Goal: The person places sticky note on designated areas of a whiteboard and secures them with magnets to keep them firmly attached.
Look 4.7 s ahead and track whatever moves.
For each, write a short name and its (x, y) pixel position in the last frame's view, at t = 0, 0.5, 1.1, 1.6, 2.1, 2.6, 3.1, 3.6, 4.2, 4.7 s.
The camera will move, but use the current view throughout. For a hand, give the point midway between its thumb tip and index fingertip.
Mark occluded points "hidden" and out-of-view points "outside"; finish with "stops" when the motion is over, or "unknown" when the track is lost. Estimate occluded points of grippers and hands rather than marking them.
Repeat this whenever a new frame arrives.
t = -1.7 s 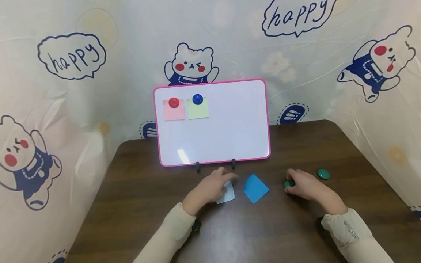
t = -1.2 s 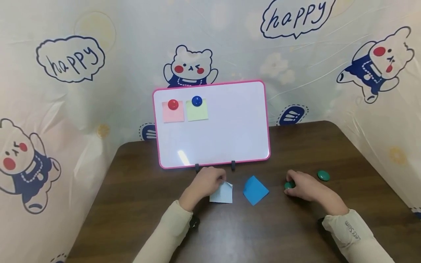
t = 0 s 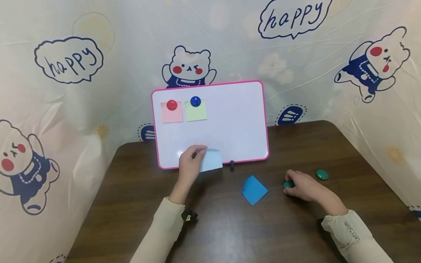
light blue sticky note: (210, 160) (209, 158) (213, 153) (214, 145) (214, 142) (216, 138) (217, 130) (219, 124) (223, 116) (220, 111)
round green magnet: (289, 185) (290, 185) (293, 172) (291, 160) (289, 153) (284, 148) (283, 142) (282, 140) (280, 138) (278, 138)
left hand: (199, 149) (195, 146) (199, 140) (198, 134) (198, 130) (199, 125) (200, 118) (201, 113) (204, 107) (202, 102)
right hand: (280, 187) (282, 188) (283, 172) (284, 161) (282, 153) (278, 148) (277, 141) (275, 140) (273, 139) (272, 138)

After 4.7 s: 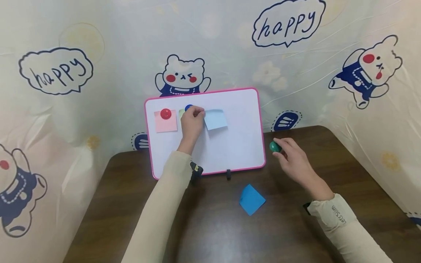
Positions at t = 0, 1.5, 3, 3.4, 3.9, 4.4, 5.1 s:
round green magnet: (275, 146) (223, 112) (214, 109) stops
left hand: (197, 111) (199, 107) (200, 109) (200, 109) (197, 113) (215, 156) (236, 191)
right hand: (268, 147) (216, 111) (207, 108) (207, 108) (211, 109) (251, 133) (303, 167)

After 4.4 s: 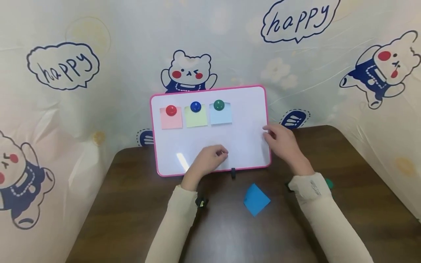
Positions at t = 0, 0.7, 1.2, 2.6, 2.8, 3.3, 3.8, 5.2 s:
dark blue sticky note: (257, 199) (256, 200) (253, 209) (242, 167) (233, 168) (236, 159) (236, 146) (251, 115)
round green magnet: (328, 183) (328, 183) hidden (309, 170) (309, 170) (306, 162) (299, 150) (278, 120)
left hand: (221, 154) (242, 189) (242, 198) (225, 160) (221, 157) (219, 150) (221, 133) (235, 104)
right hand: (258, 131) (310, 166) (314, 181) (302, 173) (302, 173) (296, 162) (289, 149) (269, 120)

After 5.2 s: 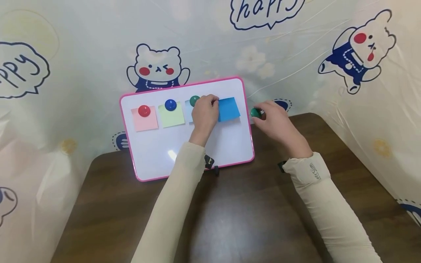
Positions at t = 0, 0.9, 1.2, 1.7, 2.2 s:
round green magnet: (256, 113) (229, 90) (230, 92) (225, 95) (224, 95)
right hand: (247, 114) (220, 89) (221, 90) (217, 93) (216, 95)

